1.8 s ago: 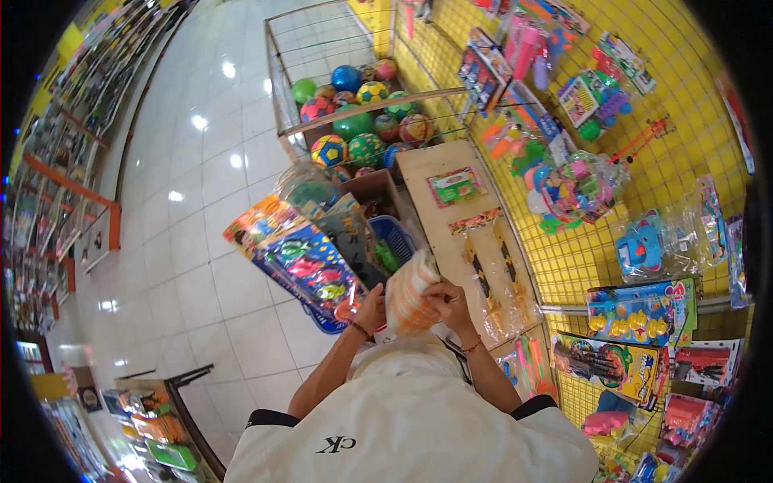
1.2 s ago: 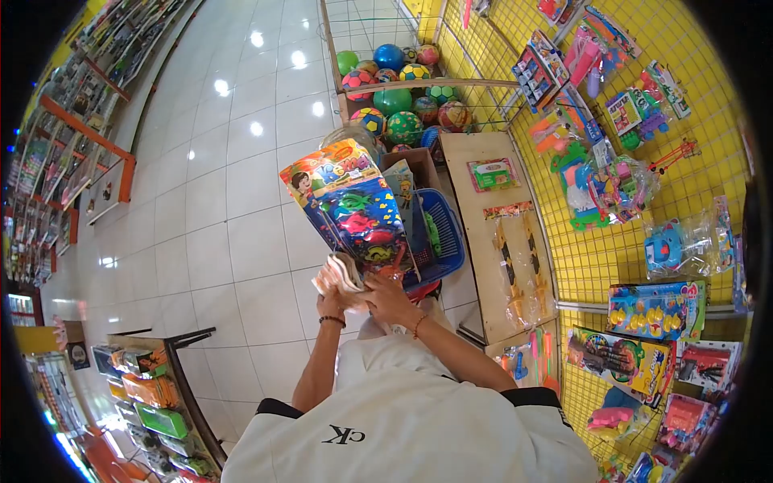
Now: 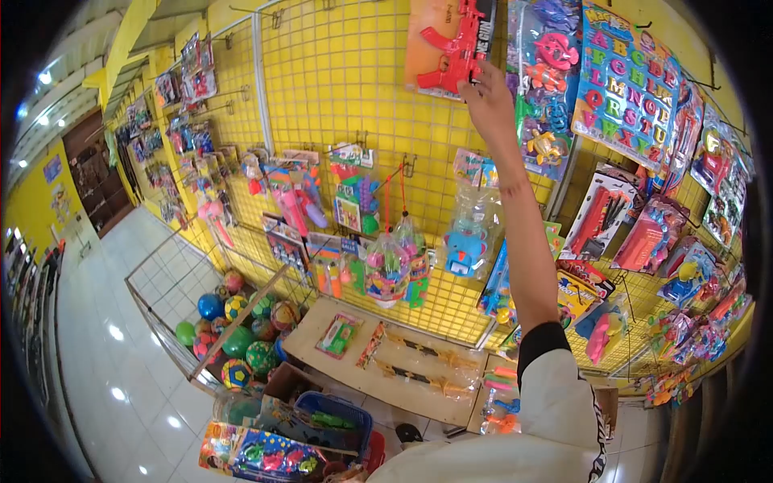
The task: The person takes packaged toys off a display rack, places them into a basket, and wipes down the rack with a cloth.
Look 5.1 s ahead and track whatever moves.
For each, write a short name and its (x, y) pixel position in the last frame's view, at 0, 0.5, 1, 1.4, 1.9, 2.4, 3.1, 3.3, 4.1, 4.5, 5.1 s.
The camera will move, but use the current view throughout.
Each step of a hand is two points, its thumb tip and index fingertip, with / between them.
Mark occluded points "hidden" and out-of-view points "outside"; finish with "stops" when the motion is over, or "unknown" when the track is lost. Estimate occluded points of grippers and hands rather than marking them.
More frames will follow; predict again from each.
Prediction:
red toy gun package: (448, 46) (437, 38) (441, 33) (413, 7) (235, 342) (312, 391) (301, 407) (305, 409) (315, 411) stops
fishing toy pack with green rod: (542, 85) (542, 85) (542, 85) (542, 85) (542, 85) (542, 85) (542, 85) (542, 85) (538, 79) (535, 78) (518, 70)
left hand: (315, 442)/(302, 437) (308, 443)/(297, 437) (302, 454)/(293, 448) (298, 470)/(290, 465) outside (290, 462)/(271, 452) outside outside (327, 425)/(324, 416) (328, 431)/(327, 420) (314, 437)/(307, 427)
right hand: (456, 86)/(473, 68) (446, 58)/(476, 62) (456, 40)/(464, 38) (446, 4)/outside (305, 380)/(283, 333) (344, 410)/(339, 395) (331, 417)/(325, 405) (338, 419)/(332, 405) (545, 151)/(560, 141) (550, 146)/(563, 138) (535, 119)/(547, 100)

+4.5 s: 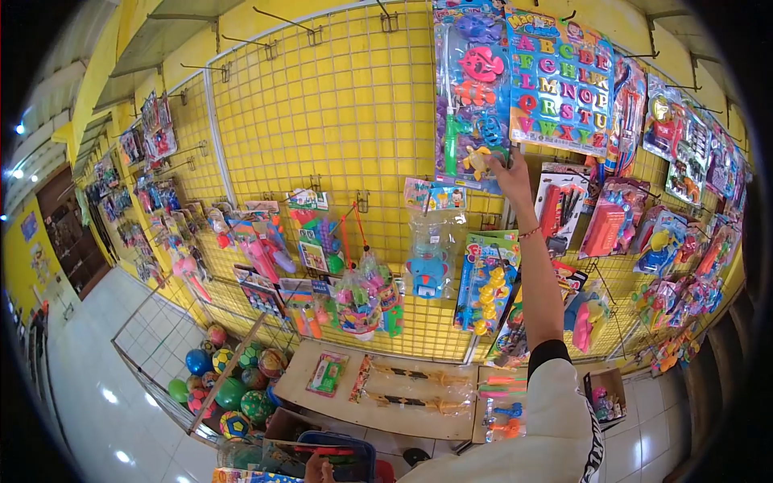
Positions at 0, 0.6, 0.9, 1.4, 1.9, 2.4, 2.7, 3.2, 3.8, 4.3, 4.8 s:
fishing toy pack with green rod: (472, 94) (452, 91) (448, 78) (249, 328) (277, 470) (294, 463) (295, 465) (300, 463) (305, 459) stops
left hand: (326, 463)/(324, 453) (315, 471)/(307, 463) (322, 477)/(310, 467) (286, 476)/(271, 461) outside/(234, 478) (276, 466)/(250, 463) (294, 461)/(264, 458) (303, 463)/(270, 458) (313, 465)/(285, 456) (301, 469)/(291, 463) (338, 450)/(336, 445)
right hand: (491, 158)/(503, 147) (466, 137)/(479, 115) (470, 132)/(479, 104) (336, 402)/(318, 374) (349, 456)/(334, 453) (356, 461)/(343, 454) (352, 460)/(340, 454) (350, 457)/(340, 450) (372, 452)/(361, 444) (398, 394)/(387, 386) (517, 165)/(506, 152)

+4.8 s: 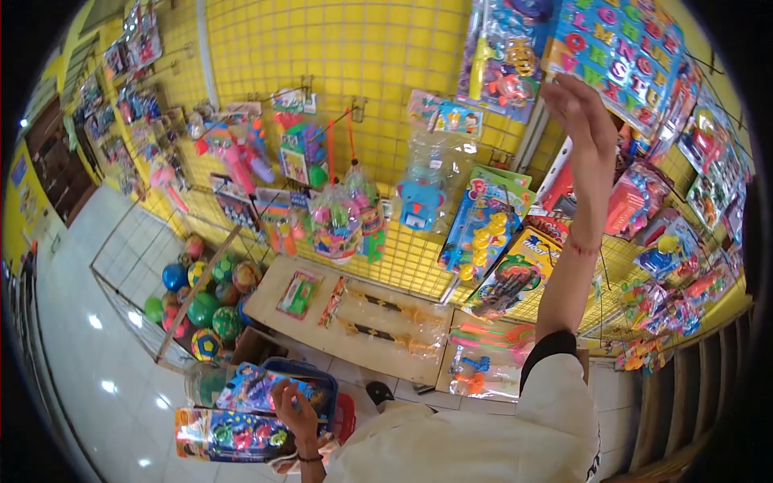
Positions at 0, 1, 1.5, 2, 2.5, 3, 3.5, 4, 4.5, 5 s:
orange and white striped cloth: (285, 461) (285, 461) (285, 461) (285, 461) (285, 461) (285, 461) (285, 461) (285, 461) (304, 450) (300, 457)
fishing toy pack with yellow rod: (507, 51) (490, 17) outside (429, 51) (260, 285) (247, 332) (253, 364) (267, 362) (294, 356) (302, 362)
left hand: (297, 393)/(296, 387) (282, 412)/(279, 404) (277, 415)/(273, 408) (270, 422)/(270, 419) (254, 453)/(251, 446) (275, 454)/(264, 448) (297, 469)/(286, 465) (301, 463)/(289, 460) (301, 460)/(281, 464) (296, 470)/(275, 475)
right hand: (570, 100)/(557, 82) (499, 61)/(519, 42) (511, 37)/(528, 15) (455, 124)/(477, 69) (317, 345)/(308, 328) (302, 355)/(296, 346) (303, 370)/(290, 361) (315, 371)/(303, 361) (323, 378)/(316, 366) (325, 381)/(326, 372)

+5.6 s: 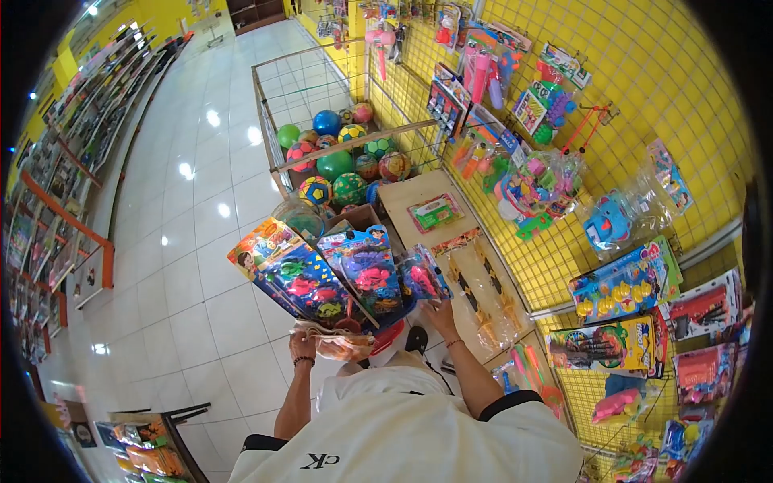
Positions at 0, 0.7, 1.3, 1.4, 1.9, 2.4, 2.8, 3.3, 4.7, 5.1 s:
orange and white striped cloth: (337, 343) (336, 340) (337, 342) (346, 341) (386, 332) (683, 219) (725, 144) hidden hidden outside
left hand: (313, 339)/(306, 334) (314, 339)/(310, 333) (326, 354)/(316, 352) (331, 352)/(319, 349) (374, 317)/(366, 321) (431, 316)/(434, 305) (438, 299)/(439, 290) (430, 267)/(433, 258) (371, 295)/(372, 283) (394, 253)/(392, 248)
right hand: (419, 310)/(436, 288) (423, 352)/(429, 340) (377, 372)/(382, 329) (362, 374)/(374, 317) (404, 364)/(415, 323) (712, 253)/(722, 223) unknown

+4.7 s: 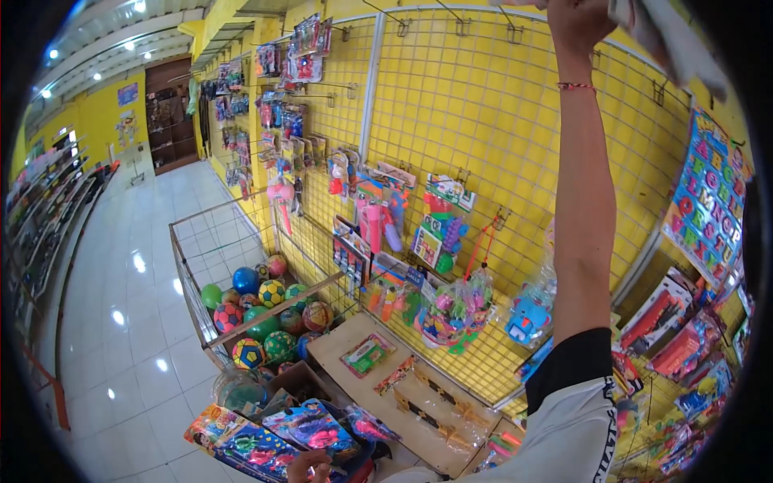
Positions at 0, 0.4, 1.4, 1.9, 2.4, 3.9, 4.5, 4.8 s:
orange and white striped cloth: (658, 34) (433, 120) hidden hidden (431, 59) hidden (654, 133) (604, 189)
left hand: (326, 465)/(324, 455) (333, 432)/(330, 426) unknown
right hand: outside (437, 101)/(437, 94) unknown

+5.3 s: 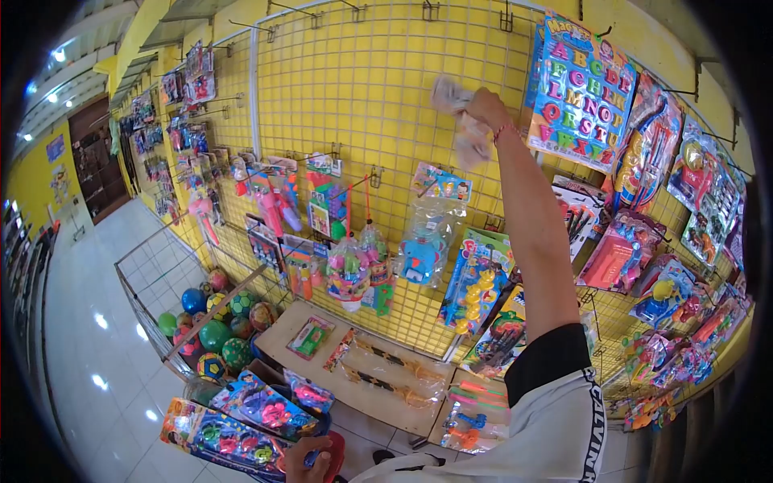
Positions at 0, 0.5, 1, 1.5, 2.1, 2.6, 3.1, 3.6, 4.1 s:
orange and white striped cloth: (463, 121) outside (391, 12) (265, 40) (262, 104) (313, 350) (327, 461) (297, 477) (314, 436)
left hand: (330, 453)/(327, 441) (285, 465)/(287, 453) (265, 448)/(268, 438) (264, 393)/(261, 385) (231, 407)/(242, 401) (170, 482)/outside outside outside outside
right hand: (469, 101)/(475, 97) outside (387, 26)/(401, 21) (291, 25)/(289, 11) (280, 100)/(280, 86) (324, 303)/(319, 293) (334, 450)/(324, 449) (303, 478)/(297, 473) (321, 437)/(317, 432)

